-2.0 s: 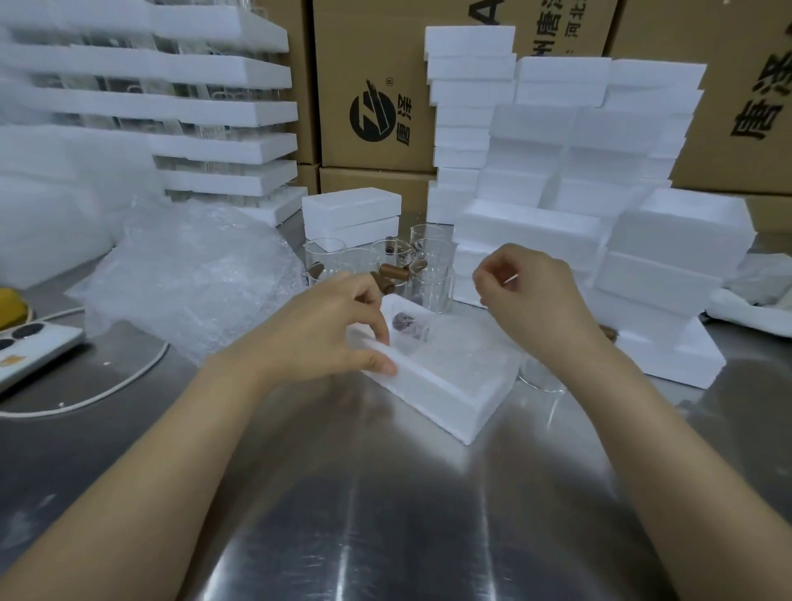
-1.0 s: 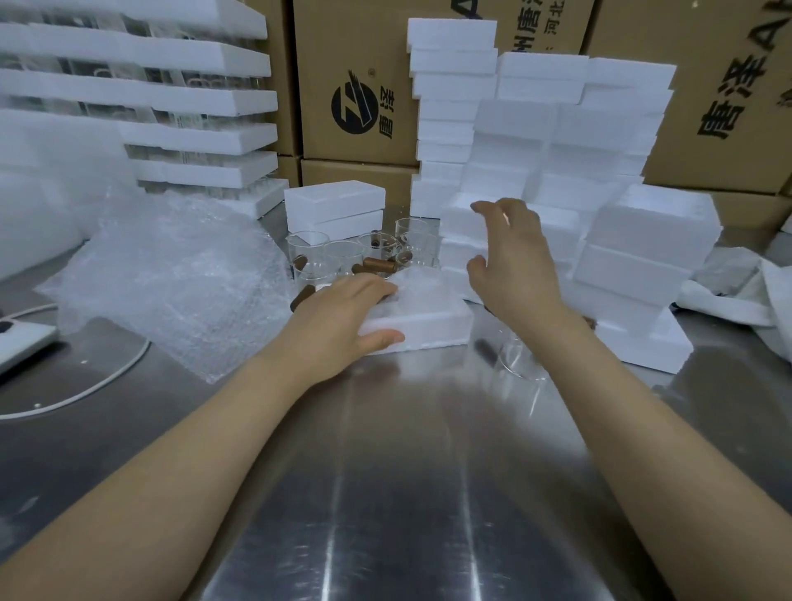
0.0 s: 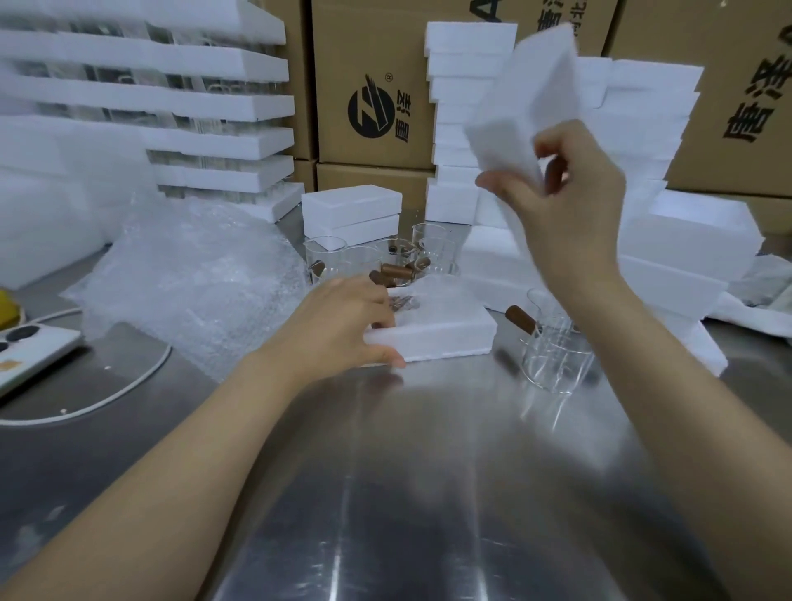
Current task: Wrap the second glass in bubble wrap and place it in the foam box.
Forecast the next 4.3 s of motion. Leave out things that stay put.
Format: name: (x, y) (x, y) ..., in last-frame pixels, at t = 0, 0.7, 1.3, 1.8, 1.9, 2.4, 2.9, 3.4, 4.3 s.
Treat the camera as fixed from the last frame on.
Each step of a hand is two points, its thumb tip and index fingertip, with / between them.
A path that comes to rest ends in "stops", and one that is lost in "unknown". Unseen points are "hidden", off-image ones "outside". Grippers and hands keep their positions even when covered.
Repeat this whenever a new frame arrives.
white foam box base: (428, 330) (417, 341) (417, 341) (413, 346) (414, 346) (422, 353) (421, 352) (425, 345) (412, 321)
white foam box lid: (526, 118) (425, 252) (419, 287) (414, 290) (416, 290) (425, 296) (423, 297) (428, 288) (422, 265)
left hand: (411, 361)/(390, 332) (397, 277)/(318, 194) (388, 283)/(366, 252) (395, 289)/(369, 254) (394, 290)/(367, 254) (401, 330)/(381, 268) (390, 325)/(378, 263) (406, 305)/(372, 242) (355, 228)/(349, 232)
right hand: (481, 167)/(525, 163) (510, 241)/(513, 245) (466, 314)/(474, 271) (454, 333)/(470, 279) (458, 336)/(472, 284) (492, 344)/(488, 293) (489, 340)/(489, 290) (499, 338)/(496, 290) (480, 323)/(490, 269)

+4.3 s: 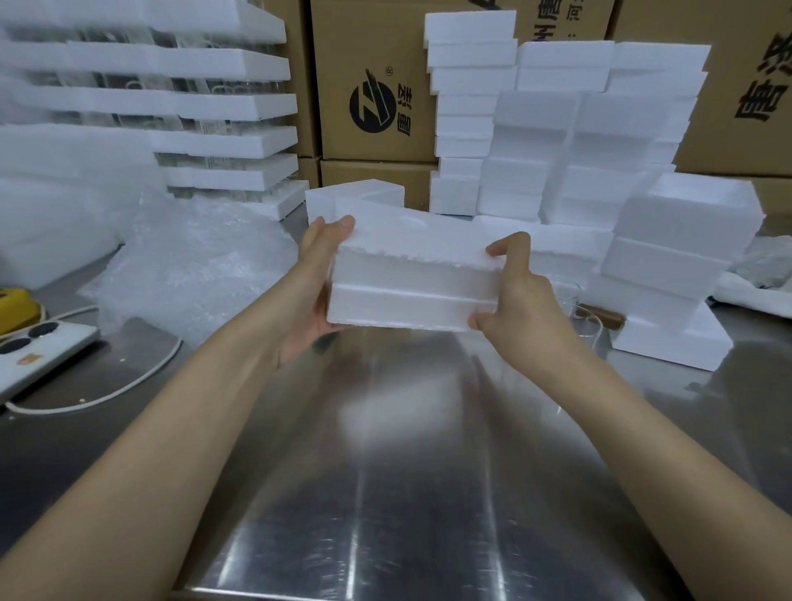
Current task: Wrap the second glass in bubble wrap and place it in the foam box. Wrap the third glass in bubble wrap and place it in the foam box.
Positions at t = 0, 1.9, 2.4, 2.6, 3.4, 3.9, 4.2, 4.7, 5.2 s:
white foam box base: (411, 309) (373, 177) (370, 175) (362, 179) stops
white foam box lid: (418, 253) (373, 148) (366, 148) stops
glass cup with wooden handle: hidden (437, 255) (437, 255) (437, 255) (428, 280) (460, 270) (465, 272) (451, 276) (432, 268)
left hand: (352, 219)/(349, 224) (353, 125)/(327, 112) (376, 190)/(372, 131) (395, 162)/(373, 118) (430, 287)/(430, 266) (447, 292)/(451, 285) (483, 301)/(464, 252) (450, 308)/(430, 252) (429, 296)/(408, 226)
right hand: (480, 310)/(488, 256) (384, 346)/(375, 273) (387, 345)/(367, 280) (391, 341)/(370, 280) (449, 308)/(451, 277) (439, 304)/(469, 248) (442, 305)/(475, 258) (439, 311)/(462, 252) (469, 257)/(445, 257)

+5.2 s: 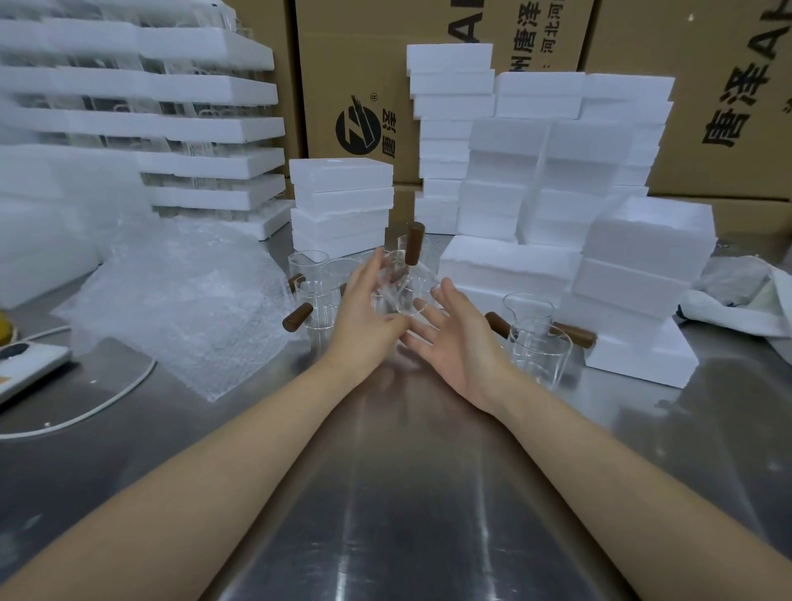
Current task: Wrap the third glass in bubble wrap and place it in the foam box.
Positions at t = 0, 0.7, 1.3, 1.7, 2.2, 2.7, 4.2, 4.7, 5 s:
glass cup with wooden handle: (406, 288) (403, 284) (406, 284) (404, 284) (395, 274) (402, 281) (407, 281) (425, 292) (434, 297)
left hand: (407, 315)/(385, 247) (391, 306)/(390, 250) (427, 316)/(402, 255) (429, 315)/(401, 257) (419, 289)/(389, 257) (419, 310)/(398, 246) (412, 273)/(408, 243) (237, 339)/(242, 344) (233, 322)/(239, 326)
right hand: (442, 278)/(420, 277) (453, 282)/(432, 278) (432, 310)/(416, 295) (437, 303)/(417, 296) (413, 305)/(389, 328) (447, 277)/(414, 294) (415, 295)/(422, 282) (430, 282)/(420, 280) (444, 278)/(426, 284)

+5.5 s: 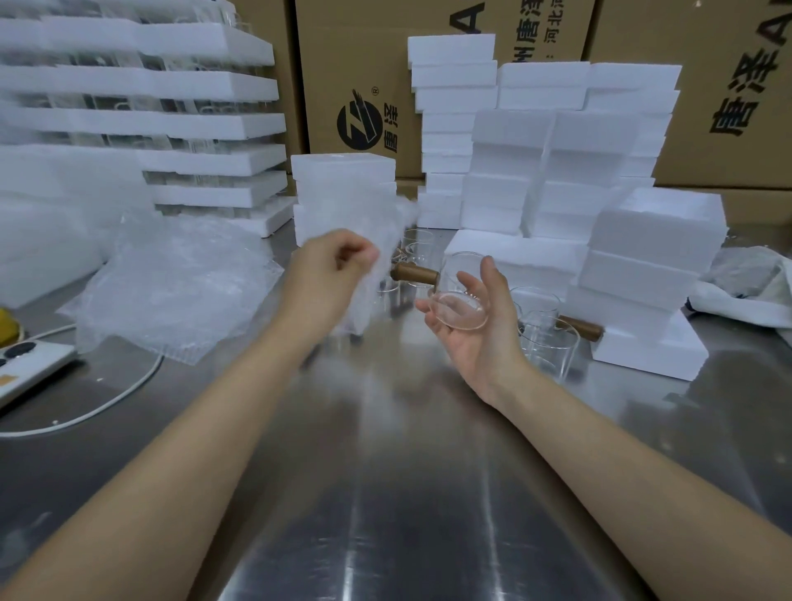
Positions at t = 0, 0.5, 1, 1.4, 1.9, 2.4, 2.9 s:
glass cup with wooden handle: (464, 291) (461, 298) (460, 289) (457, 290) (458, 286) (450, 297) (418, 310)
bubble wrap pouch: (365, 254) (367, 295) (381, 301) (415, 348) (401, 316) (400, 300) (436, 255)
left hand: (368, 252)/(375, 254) (401, 277)/(404, 313) (365, 307)/(365, 332) (414, 347)/(405, 332) (421, 368)/(419, 338) (377, 293)/(371, 308) (403, 261)/(410, 278)
right hand: (480, 261)/(454, 272) (472, 260)/(456, 269) (456, 263)/(472, 269) (453, 268)/(470, 276) (427, 285)/(467, 293) (455, 274)/(464, 265) (412, 285)/(416, 311)

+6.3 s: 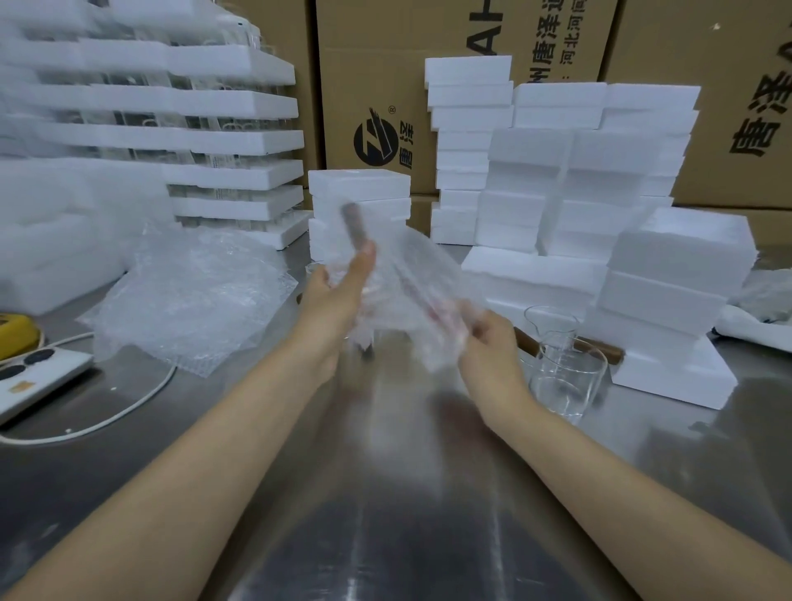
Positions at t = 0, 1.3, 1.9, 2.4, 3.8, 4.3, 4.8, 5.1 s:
glass cup with wooden handle: (377, 275) (416, 314) (425, 327) (425, 321) (422, 327) (429, 330) (434, 329) (432, 319)
bubble wrap pouch: (406, 283) (422, 314) (423, 327) (424, 321) (422, 321) (433, 321) (437, 325) (435, 317)
left hand: (379, 238)/(360, 259) (421, 284)/(432, 288) (441, 296)/(442, 301) (440, 294)/(437, 276) (409, 334)/(409, 333) (408, 326)/(431, 280) (423, 311)/(435, 261) (407, 309)/(409, 287)
right hand: (443, 312)/(428, 309) (440, 296)/(422, 301) (441, 319)/(410, 316) (446, 294)/(426, 289) (432, 352)/(424, 324) (425, 335)/(419, 296) (449, 307)/(418, 302) (431, 312)/(413, 302)

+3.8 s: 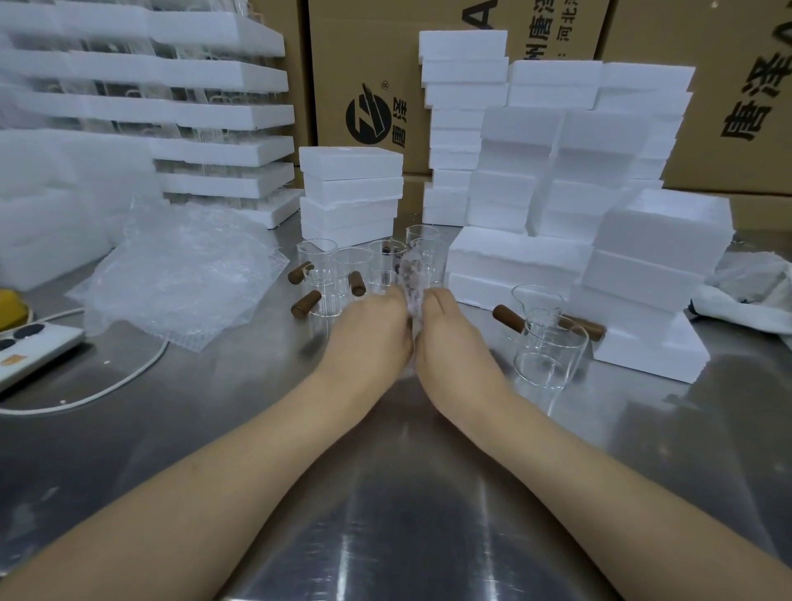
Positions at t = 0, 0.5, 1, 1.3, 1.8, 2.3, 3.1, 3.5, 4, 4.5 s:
glass cup with wooden handle: (412, 304) (419, 306) (423, 305) (421, 296) (433, 278) (411, 276) (411, 282) (440, 275) (425, 279) (434, 285)
bubble wrap pouch: (412, 297) (422, 297) (426, 301) (425, 293) (436, 276) (411, 272) (412, 281) (443, 275) (427, 279) (439, 284)
left hand: (399, 310)/(398, 310) (398, 302)/(421, 257) (413, 287)/(424, 238) (397, 285)/(399, 264) (431, 287)/(363, 217) (379, 261)/(395, 287) (370, 277)/(367, 279) (405, 270)/(409, 259) (389, 278)/(379, 272) (410, 269)/(407, 271)
right hand: (421, 328)/(414, 301) (414, 311)/(409, 273) (439, 284)/(408, 280) (420, 288)/(403, 278) (429, 310)/(428, 289) (390, 313)/(409, 265) (384, 329)/(430, 269) (409, 313)/(438, 267) (397, 310)/(428, 267) (415, 319)/(416, 273)

